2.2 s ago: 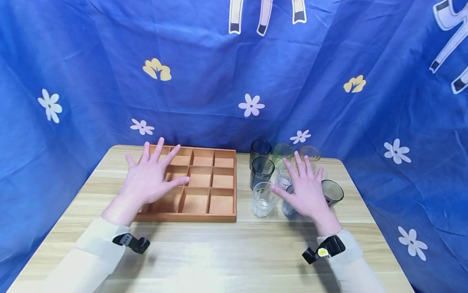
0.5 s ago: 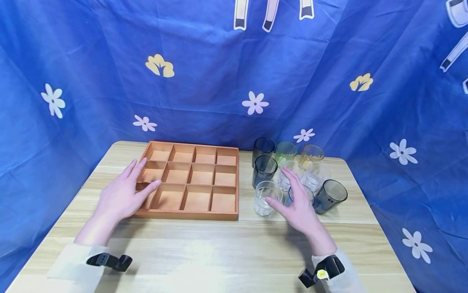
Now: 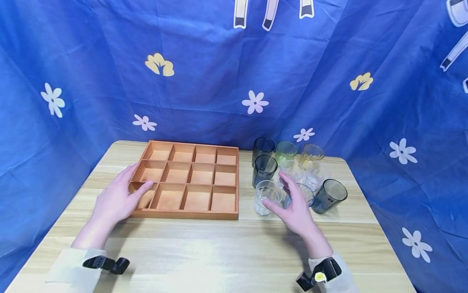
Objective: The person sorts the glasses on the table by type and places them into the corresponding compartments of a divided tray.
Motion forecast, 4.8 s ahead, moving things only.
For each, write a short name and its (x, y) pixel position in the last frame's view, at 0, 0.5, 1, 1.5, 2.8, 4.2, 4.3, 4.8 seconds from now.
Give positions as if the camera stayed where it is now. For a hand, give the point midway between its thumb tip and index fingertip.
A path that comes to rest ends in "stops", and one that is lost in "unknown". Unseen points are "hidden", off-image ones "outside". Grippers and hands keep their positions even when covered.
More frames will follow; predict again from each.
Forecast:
short clear glass: (267, 198) (267, 198) (267, 198) (268, 197) (262, 197) (231, 168) (230, 167) (220, 158)
left hand: (130, 171) (121, 175) (118, 178) (114, 181) stops
right hand: (260, 187) (258, 190) (257, 192) (255, 194) (247, 194) (217, 166) (216, 164) (206, 154)

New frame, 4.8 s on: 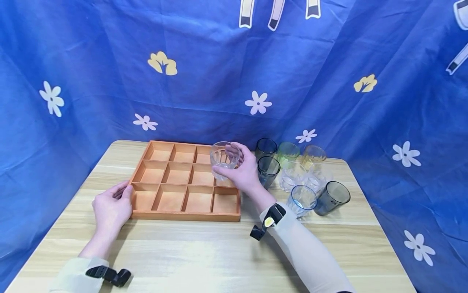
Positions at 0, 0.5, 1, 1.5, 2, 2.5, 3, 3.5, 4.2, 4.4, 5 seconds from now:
short clear glass: (224, 160) (215, 152) (207, 146) (198, 144) (189, 142) (183, 143) (182, 146) stops
right hand: (209, 155) (201, 149) (193, 141) (183, 139) (174, 137) (169, 137) (167, 142) (167, 145) (167, 146) (169, 145) (182, 138)

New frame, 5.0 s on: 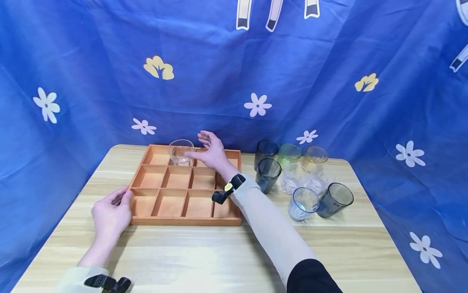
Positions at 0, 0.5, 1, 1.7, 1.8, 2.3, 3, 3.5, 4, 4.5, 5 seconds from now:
right hand: (180, 142) (195, 134) (211, 133) (246, 142) (250, 145) (268, 156) (286, 173) (292, 184) (292, 191) (291, 197) (290, 202)

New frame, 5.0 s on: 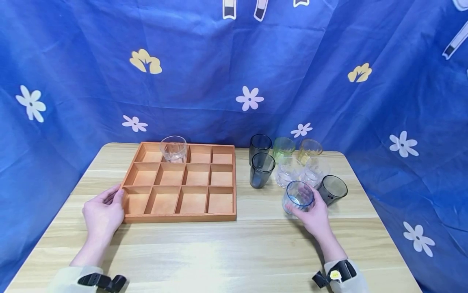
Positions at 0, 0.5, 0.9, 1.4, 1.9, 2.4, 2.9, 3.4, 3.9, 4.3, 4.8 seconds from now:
short blue-tinted glass: (298, 198) (298, 197) (294, 195) (289, 180) (269, 166) (247, 159) (229, 155) (213, 155) (198, 157) (182, 159) (169, 164)
right hand: (284, 196) (282, 196) (279, 193) (274, 178) (255, 164) (231, 157) (214, 154) (200, 154) (183, 154) (166, 158) (153, 164)

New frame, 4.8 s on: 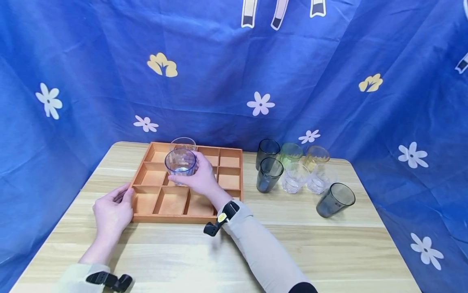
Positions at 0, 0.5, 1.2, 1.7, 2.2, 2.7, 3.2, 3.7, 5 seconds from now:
right hand: (164, 164) (161, 167) (162, 170) (164, 170) (169, 169) (188, 165) (219, 161) (265, 160) (334, 185)

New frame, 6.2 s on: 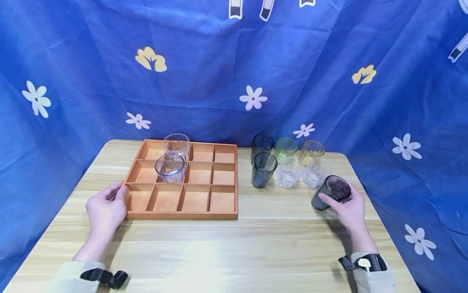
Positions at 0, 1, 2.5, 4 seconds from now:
tall smoky gray glass: (331, 193) (319, 179) (239, 172) (170, 181)
right hand: (316, 188) (301, 173) (218, 170) (147, 178)

